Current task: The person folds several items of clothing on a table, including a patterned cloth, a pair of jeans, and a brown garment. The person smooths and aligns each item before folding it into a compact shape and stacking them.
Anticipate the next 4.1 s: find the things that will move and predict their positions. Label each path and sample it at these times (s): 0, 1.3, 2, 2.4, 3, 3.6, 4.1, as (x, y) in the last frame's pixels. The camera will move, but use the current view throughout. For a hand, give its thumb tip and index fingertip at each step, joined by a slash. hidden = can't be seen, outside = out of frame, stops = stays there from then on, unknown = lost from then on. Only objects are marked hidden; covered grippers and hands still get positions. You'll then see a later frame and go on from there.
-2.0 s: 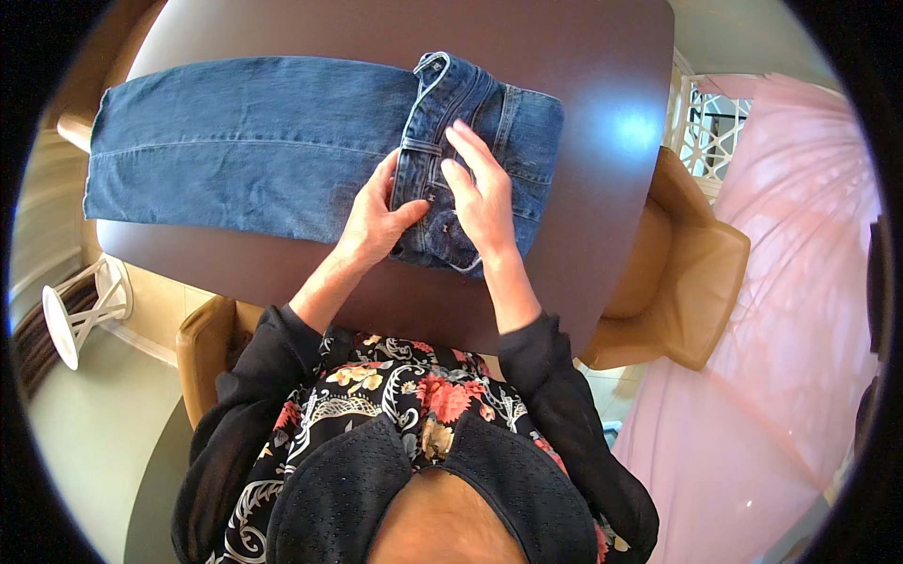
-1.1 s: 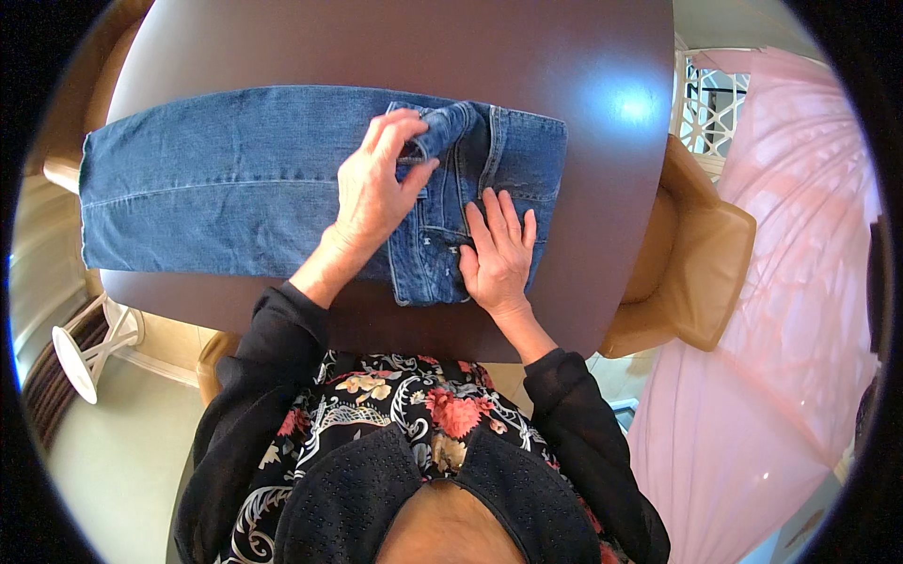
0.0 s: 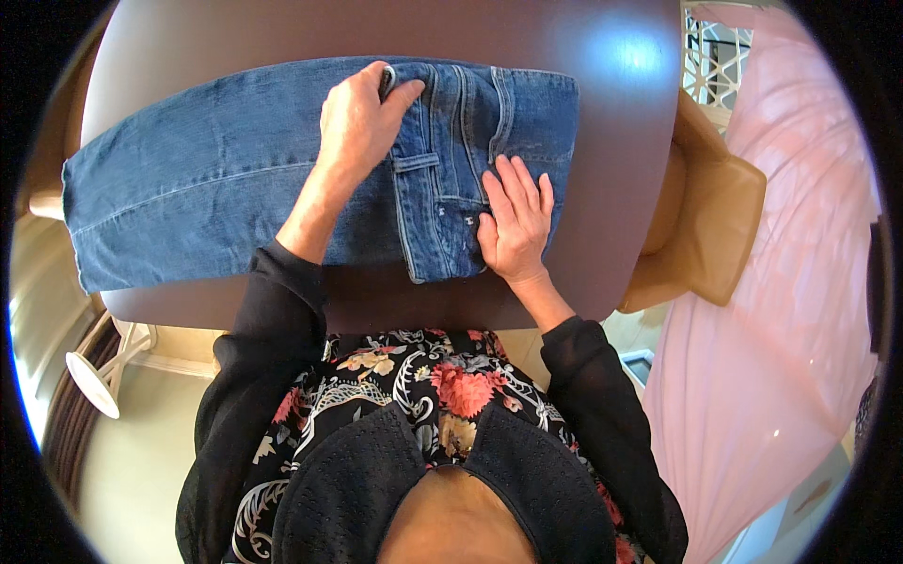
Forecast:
blue jeans: (327, 169) (384, 186) (374, 189) (380, 193) (388, 190) stops
left hand: (415, 82)/(389, 93) (438, 236)/(437, 182) (388, 247)/(364, 219) (400, 222)/(386, 202) (414, 244)/(420, 225) (435, 239)/(440, 221) (424, 238)/(434, 222)
right hand: (486, 212)/(491, 176) (445, 130)/(452, 72) (421, 117)/(426, 53) (421, 117)/(427, 54) unknown

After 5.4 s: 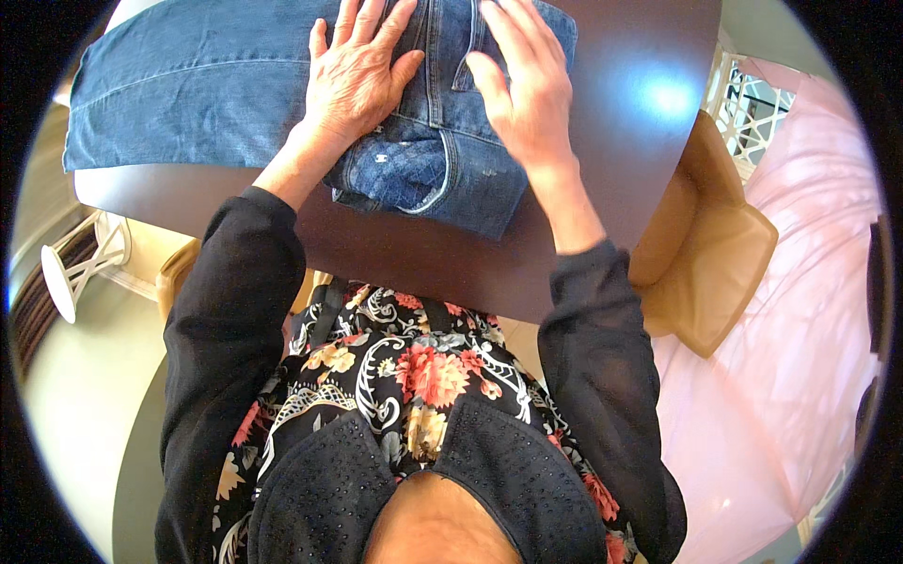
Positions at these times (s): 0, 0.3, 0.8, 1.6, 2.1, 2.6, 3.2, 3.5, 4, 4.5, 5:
blue jeans: (317, 87) (317, 87) (286, 101) (265, 85) (275, 76) (288, 68) (279, 65) (292, 64) (298, 65) (298, 68) (309, 72)
left hand: (413, 57)/outside (412, 59)/outside (385, 42)/outside (386, 154)/(372, 138) (296, 127)/(305, 97) (424, 56)/outside (424, 53)/outside (429, 66)/(419, 7) (425, 69)/(417, 8) (427, 70)/(421, 7) (420, 66)/(414, 9)
right hand: (455, 68)/outside (416, 210)/(424, 145) (371, 182)/(374, 148) (401, 184)/(392, 148) (401, 179)/(387, 148) (486, 183)/(494, 154) (538, 107)/(518, 91) (569, 93)/(545, 85) (556, 60)/(562, 67) (559, 51)/(594, 63) (548, 158)/(560, 147)

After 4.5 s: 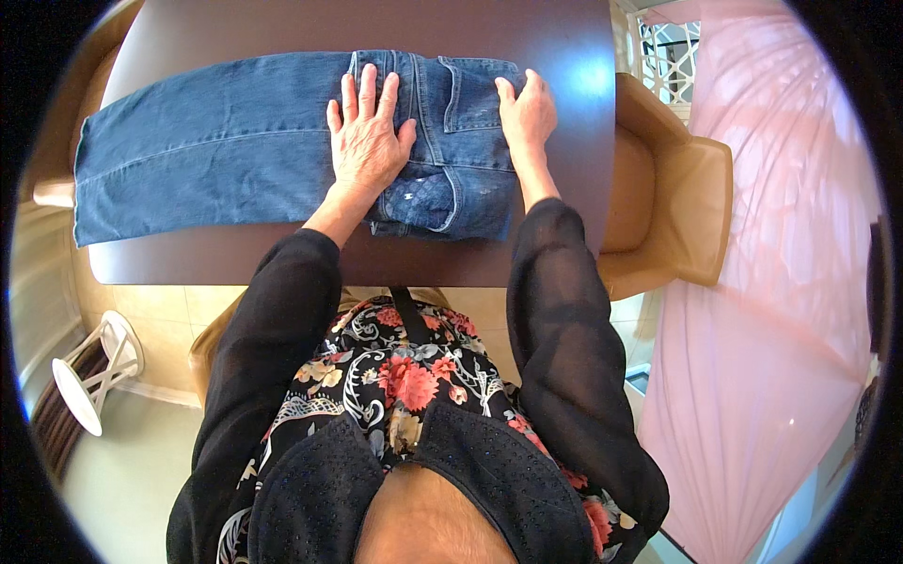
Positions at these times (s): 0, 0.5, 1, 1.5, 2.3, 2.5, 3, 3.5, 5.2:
blue jeans: (303, 141) (312, 143) (304, 144) (221, 155) (226, 161) (225, 165) (229, 157) (227, 165) (225, 166)
left hand: (410, 122)/(395, 74) (404, 120)/(388, 76) (402, 121)/(399, 83) (357, 169)/(346, 133) (331, 252)/(322, 217) (272, 262)/(267, 257) (256, 130)/(236, 138) (194, 190)/(184, 209) (189, 149)/(184, 143)
right hand: (498, 79)/(525, 79) (515, 162)/(520, 151) (530, 160)/(506, 141) (287, 139)/(290, 78) (284, 172)/(272, 128) (292, 168)/(274, 132) (342, 130)/(338, 89) (284, 177)/(271, 118) (284, 88)/(303, 64)

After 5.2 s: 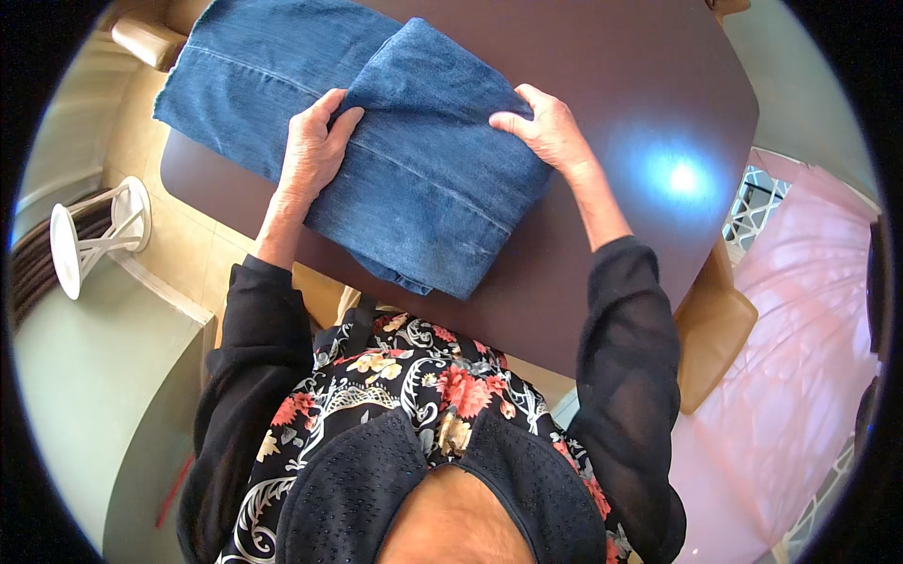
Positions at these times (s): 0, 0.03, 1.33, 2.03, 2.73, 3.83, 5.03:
blue jeans: (374, 141) (373, 142) (343, 113) (413, 128) (426, 147) (431, 139) (418, 135)
left hand: (359, 111)/(354, 99) (359, 111)/(353, 98) (179, 111)/(176, 120) (335, 181)/(354, 139) (357, 246)/(360, 201) (403, 140)/(412, 94) (333, 104)/(334, 95)
right hand: (488, 120)/(507, 101) (486, 118)/(508, 102) (384, 154)/(394, 104) (500, 121)/(467, 89) (508, 104)/(511, 115) (429, 148)/(450, 107) (507, 180)/(511, 166)

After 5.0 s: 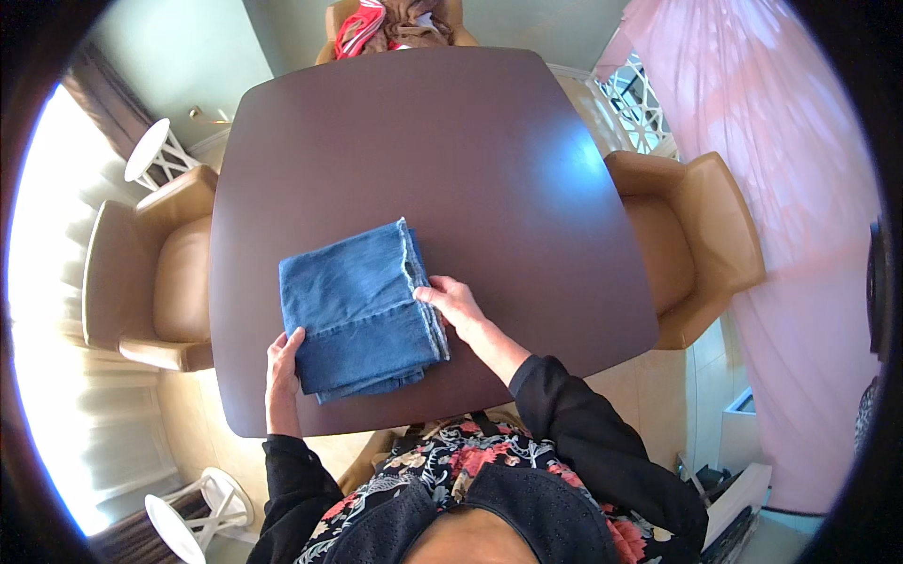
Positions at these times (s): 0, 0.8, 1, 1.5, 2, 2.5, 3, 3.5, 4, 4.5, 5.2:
blue jeans: (360, 310) (371, 300) (367, 301) (376, 298) (377, 285) (361, 272) (380, 261) (410, 273) (593, 367) (666, 462) (669, 556)
left hand: (304, 328)/(304, 323) (315, 294)/(319, 286) (315, 287)/(319, 278) (323, 271)/(328, 261) (321, 250)/(323, 241) (326, 257)/(324, 260) (366, 261)/(369, 265) (348, 253)/(357, 250) (582, 299)/(559, 298) (672, 369)/(660, 363) (699, 490)/(692, 476)
right hand: (418, 291)/(426, 281) (407, 310)/(415, 303) (403, 318)/(413, 305) (402, 326)/(417, 311) (402, 324)/(417, 309) (392, 308)/(401, 296) (399, 292)/(413, 278) (430, 305)/(443, 287) (592, 393)/(596, 379) (637, 465)/(635, 457) (636, 539)/(632, 534)

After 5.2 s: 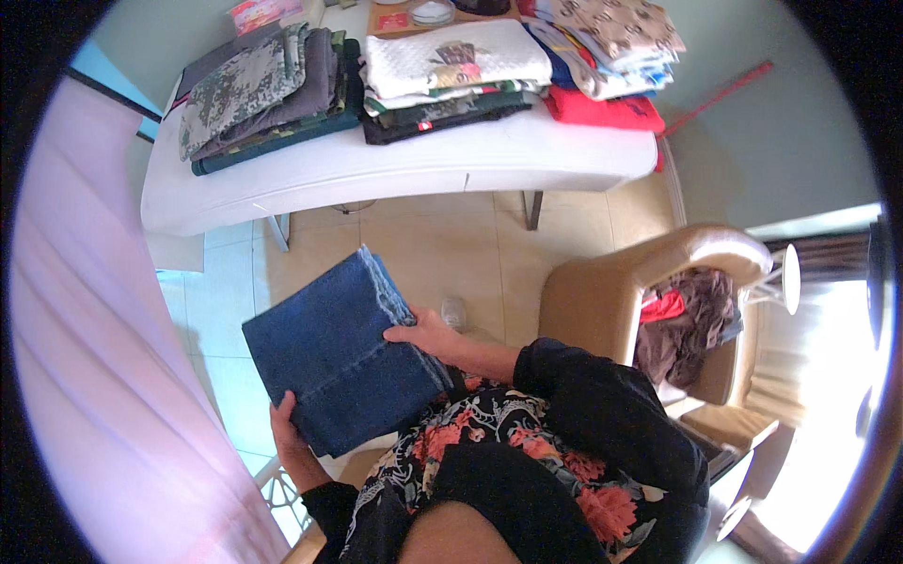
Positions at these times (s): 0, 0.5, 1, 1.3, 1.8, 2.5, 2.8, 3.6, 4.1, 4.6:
blue jeans: (346, 352) (235, 140) (237, 79) (236, 77) (250, 60) (275, 62) stops
left hand: (289, 394)/(291, 379) (175, 216)/(190, 216) (207, 111)/(211, 124) (208, 112)/(205, 120) (268, 82)/(260, 63) (270, 48)/(269, 42) (408, 228)/(420, 219) (673, 227)/(683, 205) (711, 248)/(720, 213) (713, 256)/(723, 223)
right hand: (386, 335)/(384, 319) (307, 140)/(312, 133) (284, 70)/(305, 68) (287, 71)/(305, 71) (290, 65)/(312, 63) (460, 327)/(457, 331) (467, 335)/(463, 335) (559, 361)/(560, 358) (624, 371)/(625, 366) (702, 304)/(714, 320)

